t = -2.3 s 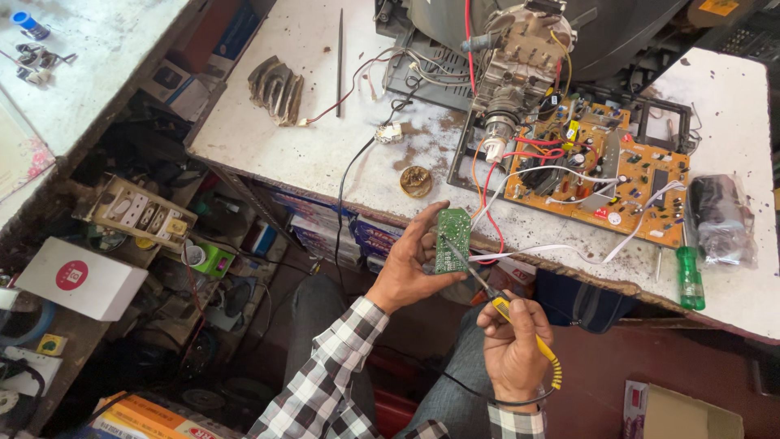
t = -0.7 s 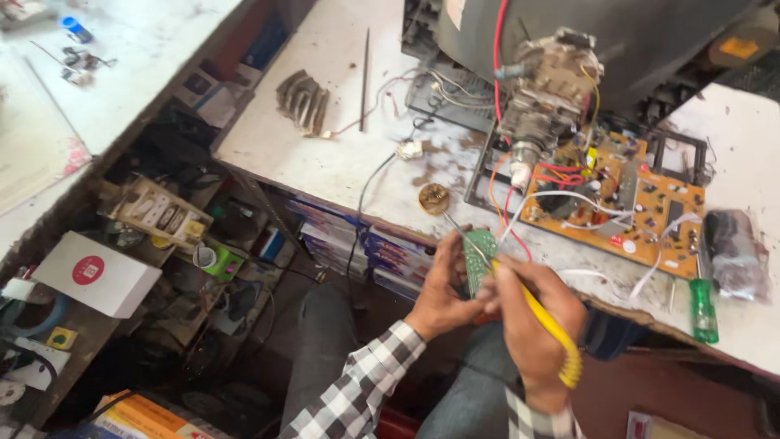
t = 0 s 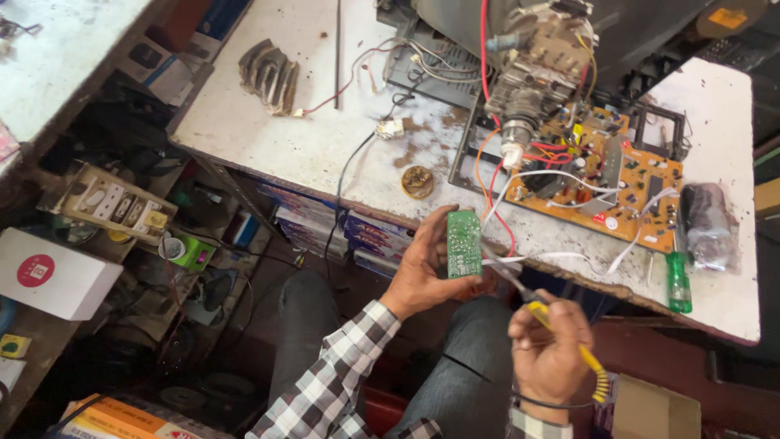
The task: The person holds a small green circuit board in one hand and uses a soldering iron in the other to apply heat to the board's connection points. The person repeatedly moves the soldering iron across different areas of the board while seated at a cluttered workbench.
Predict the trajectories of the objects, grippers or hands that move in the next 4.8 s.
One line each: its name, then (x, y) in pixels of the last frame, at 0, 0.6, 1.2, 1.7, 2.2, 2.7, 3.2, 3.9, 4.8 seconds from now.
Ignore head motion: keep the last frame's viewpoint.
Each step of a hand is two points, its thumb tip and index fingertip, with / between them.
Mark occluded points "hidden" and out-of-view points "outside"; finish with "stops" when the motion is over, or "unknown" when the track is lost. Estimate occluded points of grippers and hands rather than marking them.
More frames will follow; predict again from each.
small green circuit board: (463, 244) (464, 245) (463, 242) (460, 228) (466, 230) (466, 228) (465, 230) (464, 226) (472, 230)
yellow-handled soldering iron: (537, 309) (514, 309) (532, 326) (592, 341) (554, 337) (515, 295) (513, 296) (586, 346) (521, 296)
left hand: (475, 283)/(453, 205) (476, 282)/(456, 205) (474, 280)/(454, 203) (479, 263)/(446, 192) (485, 265)/(450, 192) (481, 264)/(453, 191) (479, 264)/(450, 191) (481, 260)/(448, 190) (487, 267)/(458, 189)
right hand: (561, 306)/(541, 295) (532, 309)/(517, 300) (551, 329)/(540, 315) (612, 352)/(602, 335) (575, 340)/(559, 327) (534, 293)/(518, 283) (533, 293)/(514, 283) (603, 347)/(589, 330) (543, 296)/(526, 293)

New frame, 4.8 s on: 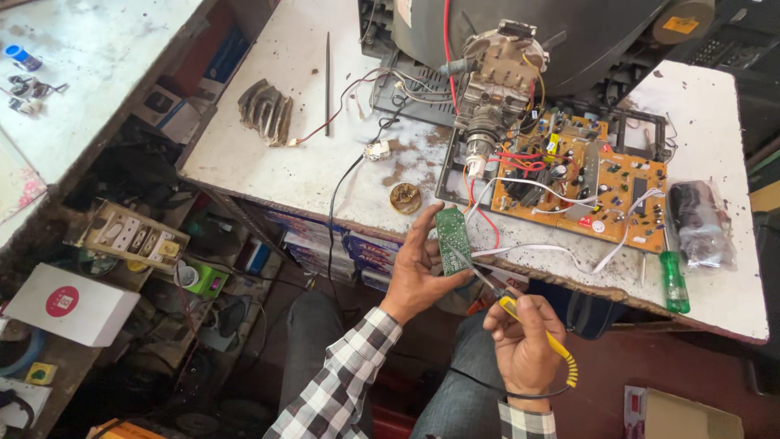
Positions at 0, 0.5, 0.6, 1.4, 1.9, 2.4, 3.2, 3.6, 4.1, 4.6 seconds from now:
yellow-handled soldering iron: (508, 304) (505, 302) (501, 304) (535, 330) (571, 348) (501, 303) (504, 300) (503, 314) (577, 353) (498, 301)
right hand: (529, 302)/(513, 300) (523, 300)/(509, 302) (520, 301)/(507, 300) (559, 335)/(545, 325) (591, 353)/(579, 350) (519, 301)/(509, 295) (520, 295)/(510, 296) (511, 321)/(508, 313) (591, 347)/(576, 344) (516, 301)/(506, 295)

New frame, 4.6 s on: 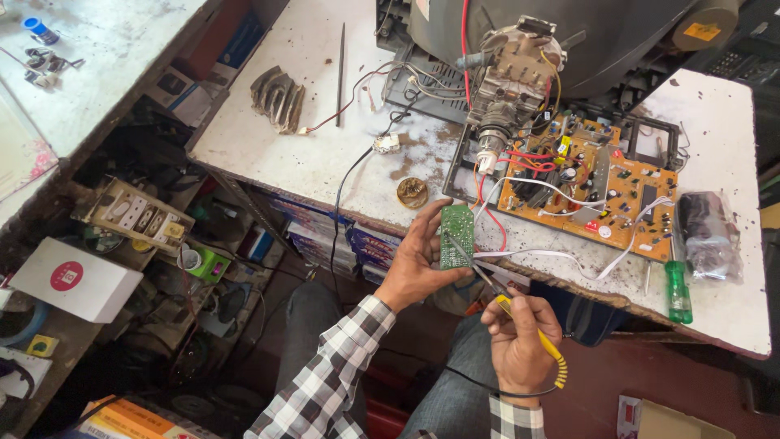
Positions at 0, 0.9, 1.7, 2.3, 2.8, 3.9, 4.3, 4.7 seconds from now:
yellow-handled soldering iron: (505, 302) (507, 313) (508, 307) (504, 304) (497, 315) (517, 317) (587, 347) (521, 314)
right hand: (523, 303)/(514, 297) (512, 322)/(512, 313) (527, 307)/(518, 303) (522, 304)/(511, 308) (503, 322)/(501, 312) (535, 323)/(528, 317) (608, 351)/(588, 349) (540, 314)/(531, 308)

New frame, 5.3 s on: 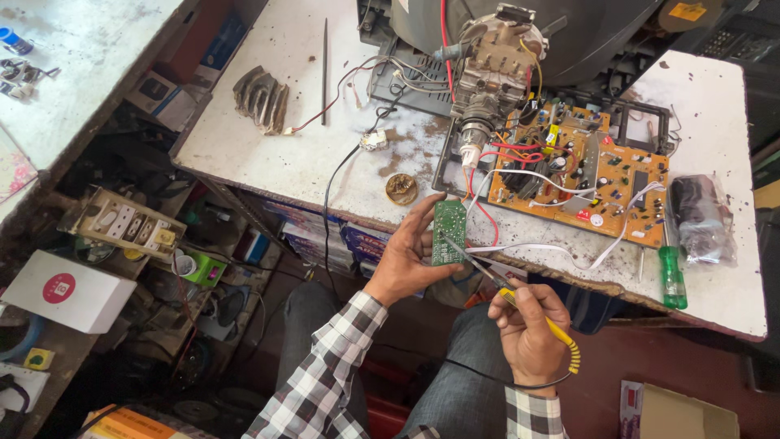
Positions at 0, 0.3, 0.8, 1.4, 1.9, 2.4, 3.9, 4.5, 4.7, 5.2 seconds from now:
small green circuit board: (448, 233) (449, 233) (447, 231) (412, 209) (426, 210) (434, 220) (439, 225) (432, 224) (440, 233) (426, 246)
yellow-handled soldering iron: (508, 294) (506, 296) (561, 337) (619, 358) (621, 355) (510, 293) (511, 295) (625, 348) (600, 323) (456, 214)
left hand: (458, 270)/(440, 192) (459, 270)/(441, 191) (458, 270)/(435, 190) (419, 252)/(406, 173) (391, 217)/(420, 185) (388, 205)/(442, 195) (410, 232)/(441, 199) (398, 230)/(430, 199) (411, 241)/(433, 206) (400, 258)/(434, 217)
right hand: (526, 294)/(516, 288) (522, 294)/(514, 287) (584, 337)/(569, 331) (644, 368)/(622, 354) (649, 364)/(625, 351) (530, 295)/(520, 285) (519, 302)/(515, 288) (647, 358)/(625, 350) (627, 327)/(613, 315) (443, 200)/(443, 205)

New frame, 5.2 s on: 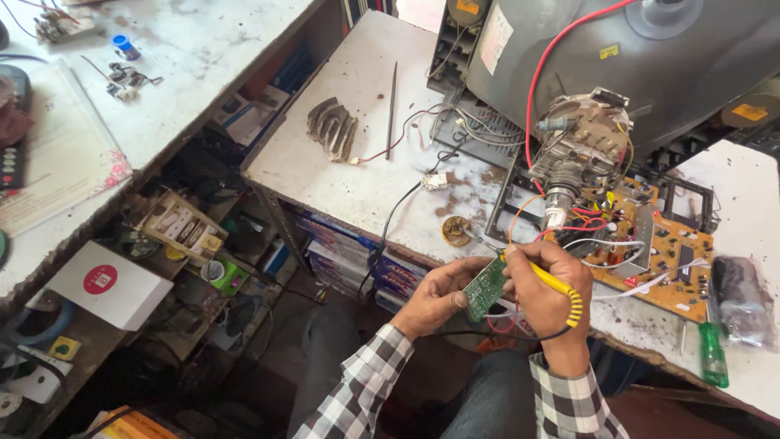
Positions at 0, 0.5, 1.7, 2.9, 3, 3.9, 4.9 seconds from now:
yellow-handled soldering iron: (522, 263) (565, 327) (541, 343) (536, 347) (535, 349) (614, 402) (533, 377)
left hand: (461, 299)/(490, 261) (455, 291)/(486, 257) (459, 291)/(487, 254) (458, 293)/(486, 256) (458, 295)/(486, 256) (457, 291)/(488, 256) (479, 317)/(497, 263)
right hand: (512, 248)/(508, 253) (586, 327)/(575, 321) (562, 345)/(551, 337) (556, 347)/(544, 341) (553, 349)/(544, 341) (636, 406)/(616, 398) (525, 383)/(538, 371)

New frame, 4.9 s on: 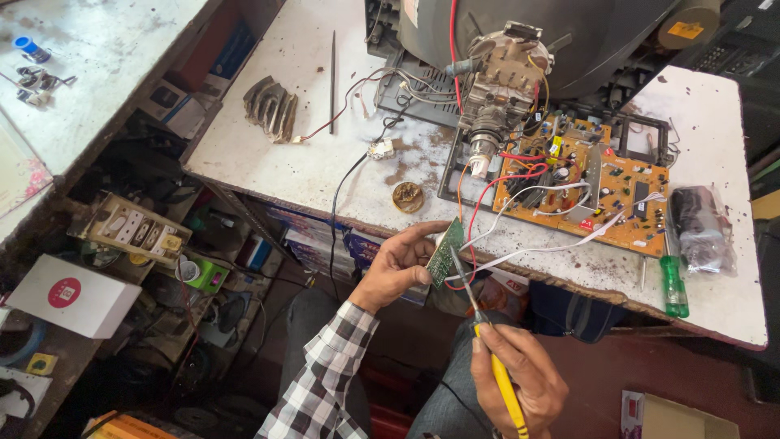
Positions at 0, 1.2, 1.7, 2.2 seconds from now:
yellow-handled soldering iron: (483, 330) (513, 339) (465, 323) (471, 323)
left hand: (428, 280)/(448, 225) (414, 271)/(431, 217) stops
right hand: (477, 338)/(486, 324) (513, 350)/(522, 333) (465, 330)/(475, 311) (472, 332)/(482, 315)

